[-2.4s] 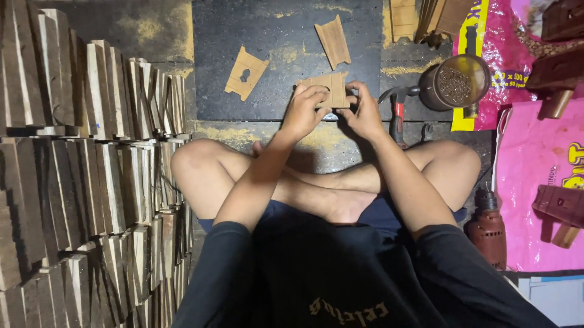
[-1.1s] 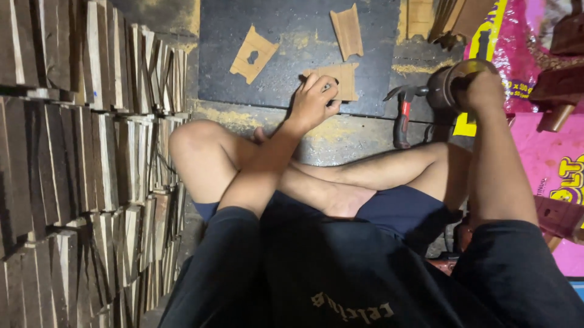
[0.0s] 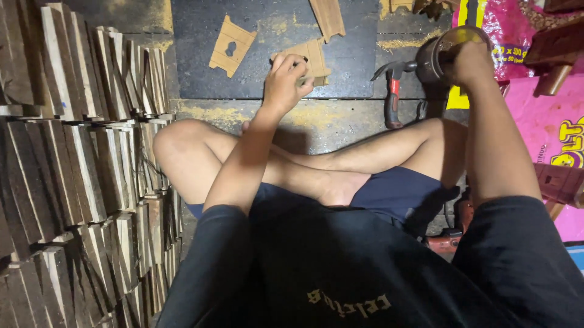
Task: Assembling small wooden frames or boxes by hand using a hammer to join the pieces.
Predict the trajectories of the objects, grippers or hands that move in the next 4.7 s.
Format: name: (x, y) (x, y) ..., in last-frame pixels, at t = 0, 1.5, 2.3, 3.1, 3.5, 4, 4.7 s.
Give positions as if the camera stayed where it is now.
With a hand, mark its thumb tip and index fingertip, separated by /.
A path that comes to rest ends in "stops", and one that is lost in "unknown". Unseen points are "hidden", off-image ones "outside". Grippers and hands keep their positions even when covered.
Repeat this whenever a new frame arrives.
right hand: (449, 73)/(450, 58) (312, 69)/(314, 70) (319, 73)/(311, 65) (328, 77)/(330, 70) (329, 77)/(331, 71) (327, 78)/(332, 74) (370, 106)/(391, 82)

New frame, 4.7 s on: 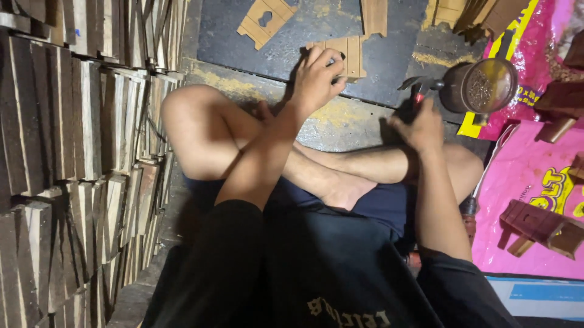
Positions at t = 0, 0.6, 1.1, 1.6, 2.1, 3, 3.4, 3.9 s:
wooden box assembly with keyhole panel: (339, 56) (338, 58) (338, 56) (338, 60) (337, 56) (337, 58) (352, 82) (305, 58)
claw hammer with red and black handle: (418, 98) (393, 81) (368, 89) (382, 90) (368, 87) (412, 109) (422, 113) (422, 113)
left hand: (342, 76)/(338, 74) (341, 78)/(338, 75) (343, 83)/(337, 79) (341, 85)/(336, 79) (342, 82)/(336, 77) (341, 80)/(331, 71) (341, 104)/(339, 100) (317, 83)/(287, 64)
right hand: (392, 122)/(418, 104) (391, 107)/(394, 93) (371, 111)/(370, 95) (383, 112)/(386, 94) (372, 109)/(370, 98) (414, 137)/(416, 112) (363, 92)/(373, 79) (330, 91)/(336, 80)

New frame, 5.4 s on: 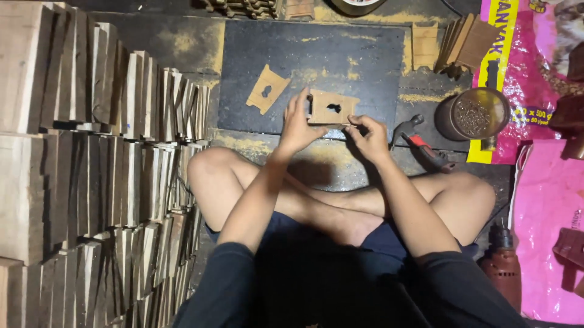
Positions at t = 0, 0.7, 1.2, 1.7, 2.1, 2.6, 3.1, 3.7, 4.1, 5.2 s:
plain narrow wooden panel: (328, 125) (328, 116) (329, 117) (328, 117) (328, 119) (341, 119) hidden hidden hidden hidden
left hand: (326, 130)/(306, 88) (317, 117)/(308, 106) (311, 115)/(302, 104) (308, 116)/(304, 114) (307, 116)/(302, 115) (332, 119)/(335, 113) (331, 119)/(331, 115) stops
right hand: (345, 128)/(348, 123) (347, 121)/(348, 114) (349, 121)/(354, 109) (348, 122)/(351, 115) (348, 121)/(350, 118) (349, 121)/(352, 118) (415, 99)/(416, 90) (460, 131)/(470, 121) (474, 110)/(469, 98) (344, 115)/(347, 112)

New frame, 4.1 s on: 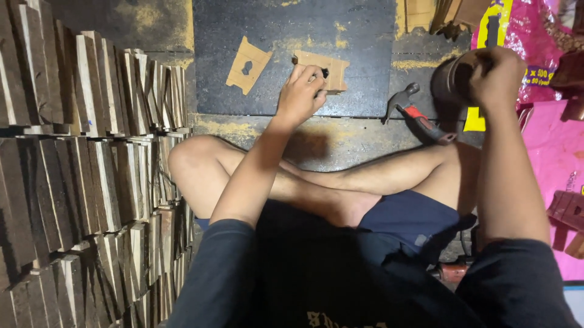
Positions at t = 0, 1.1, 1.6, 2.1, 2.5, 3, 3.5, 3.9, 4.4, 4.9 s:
claw hammer with red and black handle: (412, 112) (412, 112) (412, 112) (412, 112) (412, 112) (412, 112) (412, 112) (406, 111) (376, 100) (362, 96)
right hand: (484, 66)/(479, 52) (336, 85)/(339, 82) (334, 83)/(335, 81) (343, 95)/(341, 80) (343, 96)/(343, 88) (344, 96)/(344, 89) (344, 95)/(344, 90) (398, 131)/(412, 106) (371, 112)/(377, 90) (355, 110)/(362, 96)

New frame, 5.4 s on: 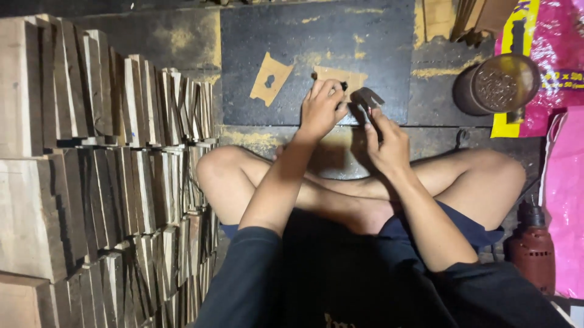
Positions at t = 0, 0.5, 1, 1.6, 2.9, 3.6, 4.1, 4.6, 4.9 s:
wooden box assembly with keyhole panel: (340, 85) (339, 84) (339, 82) (314, 91) (330, 81) stops
claw hammer with red and black handle: (370, 112) (368, 115) (412, 99) (397, 106) stops
left hand: (345, 105)/(340, 102) (343, 106)/(340, 102) (331, 106)/(325, 87) (285, 84)/(291, 70) (317, 111)/(315, 105) (328, 107)/(319, 104) stops
right hand: (367, 127)/(373, 112) (366, 128)/(371, 114) (407, 119)/(416, 100) (480, 96)/(504, 79) (510, 79)/(512, 71) (331, 101)/(329, 99) (336, 102)/(333, 96) (326, 104)/(323, 99) (331, 100)/(328, 98)

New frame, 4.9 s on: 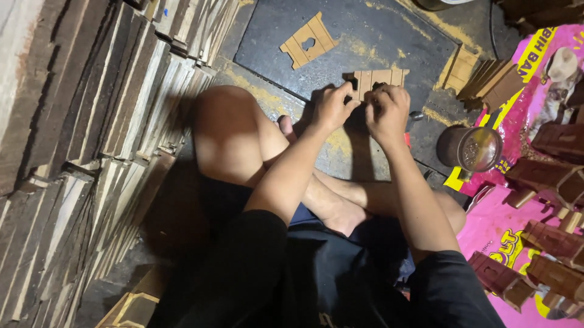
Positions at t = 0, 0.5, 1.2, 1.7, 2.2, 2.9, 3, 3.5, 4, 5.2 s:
wooden box assembly with keyhole panel: (381, 83) (383, 81) (381, 87) (385, 91) (381, 89) (381, 89) (382, 87) (380, 85) (383, 88) (375, 99)
claw hammer with red and black handle: (408, 137) (408, 137) (408, 137) (408, 145) (400, 126) (383, 129) (389, 124) (382, 124) (389, 131) (387, 176)
right hand: (369, 103)/(370, 100) (370, 102)/(372, 98) (378, 118)/(387, 102) (403, 160)/(412, 151) (393, 144)/(400, 130) (381, 141)/(380, 128) (387, 139)/(385, 128) (380, 137)/(381, 124) (385, 143)/(380, 144) (467, 165)/(470, 153)

